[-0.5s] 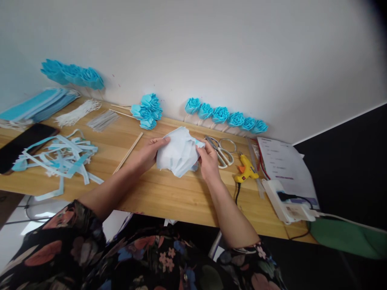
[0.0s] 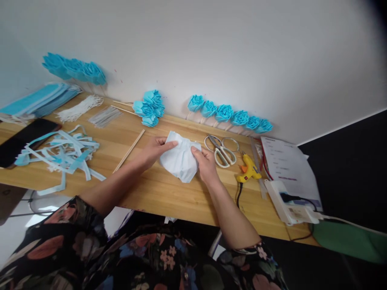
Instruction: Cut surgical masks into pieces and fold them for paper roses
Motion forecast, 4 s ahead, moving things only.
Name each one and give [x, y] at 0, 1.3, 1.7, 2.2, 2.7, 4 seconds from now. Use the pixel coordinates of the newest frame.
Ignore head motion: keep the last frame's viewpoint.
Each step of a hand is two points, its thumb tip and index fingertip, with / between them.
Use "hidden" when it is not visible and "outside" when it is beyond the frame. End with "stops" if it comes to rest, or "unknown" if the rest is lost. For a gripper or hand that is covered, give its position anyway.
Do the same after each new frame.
white mask fabric sheet: [180, 157] [182, 150] [177, 147] [186, 142] [183, 143] [189, 144]
left hand: [179, 142]/[178, 148] [177, 143]/[179, 145] [171, 132]/[176, 133] [176, 142]/[179, 134] [171, 137]/[172, 126] [174, 140]/[172, 135]
right hand: [192, 147]/[192, 157] [197, 143]/[196, 153] [192, 147]/[190, 155] [197, 143]/[196, 152] [199, 142]/[197, 149] [190, 148]/[190, 151]

